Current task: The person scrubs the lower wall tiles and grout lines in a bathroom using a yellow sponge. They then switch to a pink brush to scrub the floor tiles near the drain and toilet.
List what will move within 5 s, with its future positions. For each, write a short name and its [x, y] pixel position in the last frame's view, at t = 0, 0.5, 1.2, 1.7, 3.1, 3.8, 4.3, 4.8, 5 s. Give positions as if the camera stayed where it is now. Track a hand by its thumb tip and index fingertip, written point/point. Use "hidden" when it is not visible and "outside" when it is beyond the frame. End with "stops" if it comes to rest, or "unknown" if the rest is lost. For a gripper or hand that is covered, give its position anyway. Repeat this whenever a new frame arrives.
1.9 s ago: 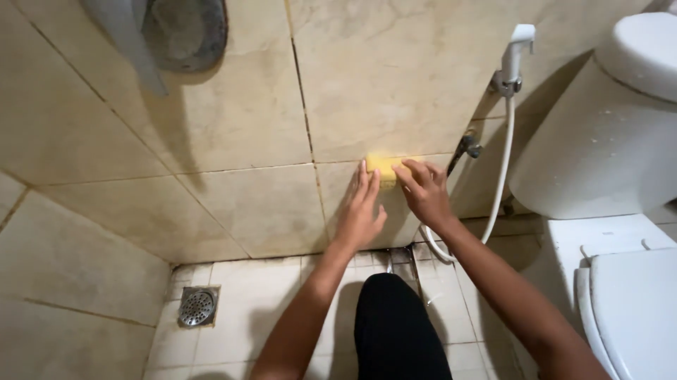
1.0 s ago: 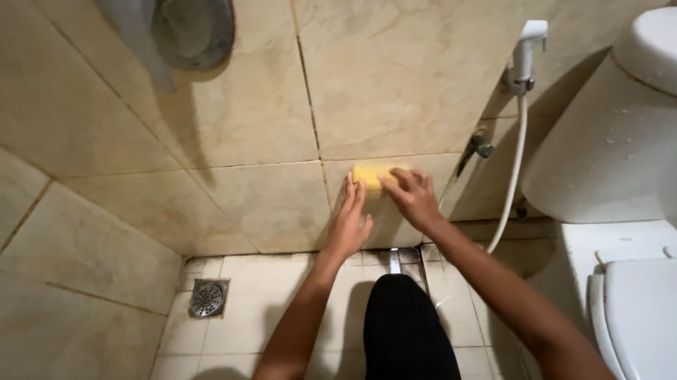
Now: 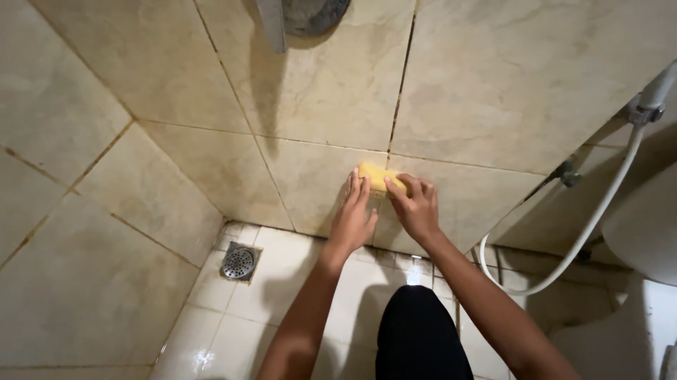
yellow sponge: [382, 179] [369, 192] [351, 201] [363, 205] [373, 186] [333, 188] [327, 198] [292, 179] [309, 201]
left hand: [375, 211]/[364, 174] [353, 221]/[352, 186] [337, 230]/[336, 197] [349, 235]/[348, 202] [355, 220]/[350, 181] [329, 214]/[314, 182] [320, 228]/[308, 197] [288, 207]/[271, 177] [305, 233]/[294, 205]
right hand: [393, 197]/[386, 181] [381, 202]/[371, 188] [362, 216]/[354, 198] [376, 220]/[367, 204] [386, 202]/[383, 182] [350, 198]/[343, 181] [341, 211]/[334, 196] [313, 194]/[300, 177] [323, 216]/[312, 198]

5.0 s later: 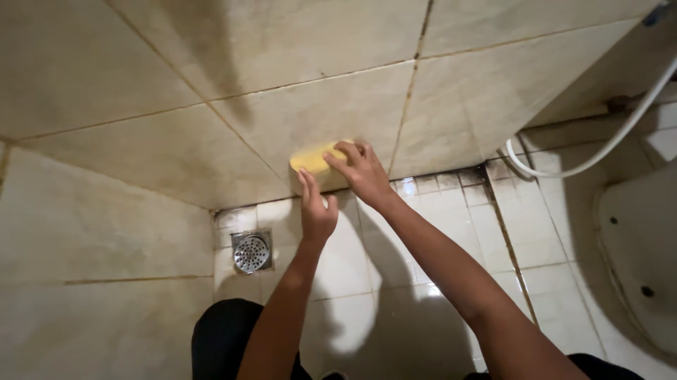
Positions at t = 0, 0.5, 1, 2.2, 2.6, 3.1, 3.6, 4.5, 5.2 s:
yellow sponge: [320, 158] [395, 139] [419, 148] [450, 160] [457, 146] [458, 145] [489, 114] [483, 120] [445, 107]
left hand: [329, 195]/[304, 168] [394, 193]/[375, 149] [412, 194]/[399, 157] [435, 202]/[432, 164] [442, 189]/[441, 148] [447, 189]/[443, 146] [481, 175]/[470, 126] [467, 177]/[463, 129] [442, 160]/[433, 114]
right hand: [345, 169]/[325, 154] [416, 152]/[405, 136] [435, 159]/[429, 144] [462, 174]/[459, 154] [469, 155]/[469, 137] [471, 155]/[468, 137] [504, 130]/[509, 108] [487, 145]/[500, 112] [443, 131]/[458, 104]

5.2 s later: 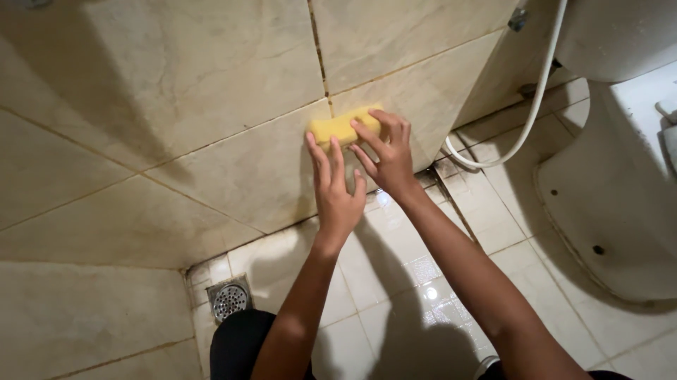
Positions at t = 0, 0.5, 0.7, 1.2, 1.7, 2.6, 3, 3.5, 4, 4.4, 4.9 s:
yellow sponge: [345, 128] [346, 149] [342, 146] [359, 175] [363, 137] [394, 143] [395, 117] [408, 146] [397, 133] [353, 126] [313, 150]
left hand: [356, 171]/[333, 136] [351, 188]/[330, 156] [350, 189]/[324, 158] [366, 208]/[343, 179] [372, 185]/[348, 150] [403, 188]/[379, 150] [403, 169]/[381, 128] [412, 191]/[395, 152] [404, 186]/[382, 144] [357, 183]/[329, 144] [324, 194]/[288, 163]
right hand: [354, 147]/[354, 123] [355, 163]/[354, 145] [353, 159]/[352, 142] [370, 183]/[364, 173] [371, 150]/[373, 136] [400, 154]/[399, 140] [402, 132]/[404, 111] [413, 157]/[414, 141] [404, 146]/[407, 129] [364, 140]/[362, 119] [327, 166]/[317, 143]

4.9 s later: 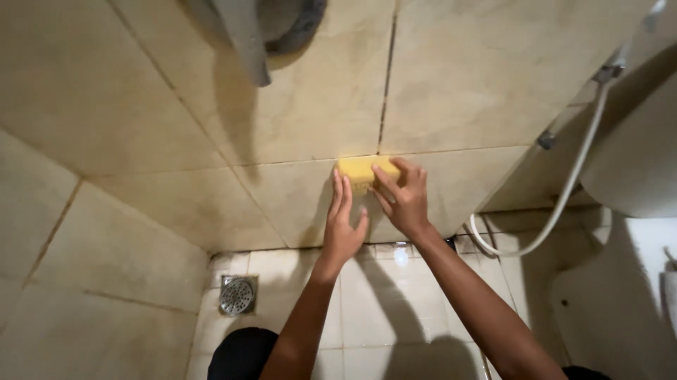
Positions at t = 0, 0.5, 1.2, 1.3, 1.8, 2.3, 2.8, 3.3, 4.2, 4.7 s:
yellow sponge: [368, 170] [334, 162] [287, 165] [276, 163] [207, 161] [177, 166] [123, 123] [138, 152] [138, 165] [57, 152]
left hand: [365, 209]/[345, 174] [335, 203]/[311, 169] [288, 199]/[256, 165] [275, 198]/[240, 165] [221, 194]/[174, 167] [195, 196]/[147, 169] [151, 174]/[94, 137] [160, 187]/[111, 155] [163, 200]/[112, 170] [90, 182]/[17, 156]
right hand: [375, 187]/[375, 165] [343, 179]/[336, 158] [292, 181]/[288, 160] [281, 182]/[276, 160] [221, 179]/[204, 156] [197, 193]/[173, 162] [162, 143]/[122, 118] [163, 163]/[132, 149] [164, 176]/[132, 163] [91, 167]/[55, 149]

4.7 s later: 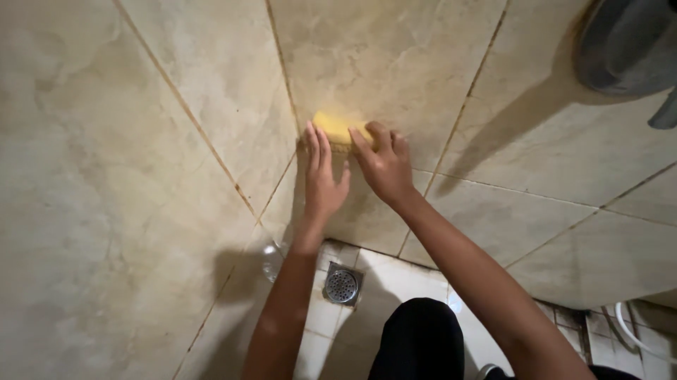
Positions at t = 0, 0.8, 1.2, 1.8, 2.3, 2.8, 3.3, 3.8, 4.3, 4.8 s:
yellow sponge: [344, 131] [367, 152] [417, 105] [399, 177] [403, 175] [383, 194] [346, 171] [351, 182] [341, 181] [367, 206]
left hand: [346, 163]/[318, 126] [363, 194]/[343, 150] [401, 153]/[389, 102] [389, 210]/[378, 177] [397, 207]/[382, 172] [378, 230]/[360, 193] [350, 203]/[322, 167] [354, 215]/[327, 181] [346, 207]/[319, 179] [373, 237]/[348, 204]
right hand: [358, 151]/[352, 129] [389, 172]/[374, 155] [436, 139]/[435, 110] [418, 204]/[408, 183] [424, 196]/[416, 182] [403, 212]/[389, 196] [369, 192]/[356, 178] [374, 201]/[360, 187] [363, 203]/[350, 188] [386, 225]/[377, 214]

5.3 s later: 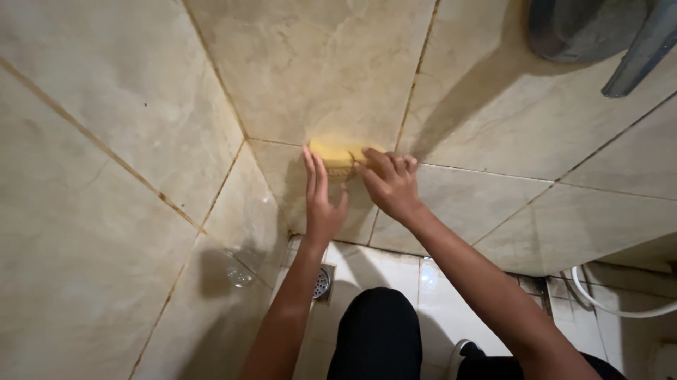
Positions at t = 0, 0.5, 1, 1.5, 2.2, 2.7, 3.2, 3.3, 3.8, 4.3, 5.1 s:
yellow sponge: [344, 156] [351, 151] [396, 66] [359, 86] [302, 40] [308, 121] [317, 105] [317, 101] [317, 72] [304, 7] outside
left hand: [341, 185]/[315, 150] [351, 189]/[329, 151] [388, 116]/[368, 61] [357, 129]/[327, 84] [313, 93]/[268, 40] [324, 164]/[286, 124] [331, 142]/[293, 103] [334, 138]/[291, 98] [329, 116]/[285, 69] [317, 54]/outside outside
right hand: [366, 172]/[359, 165] [375, 172]/[368, 162] [422, 94]/[425, 73] [380, 114]/[373, 91] [330, 86]/[315, 51] [333, 141]/[319, 124] [336, 128]/[326, 113] [338, 129]/[328, 110] [335, 102]/[328, 81] [330, 42]/outside outside

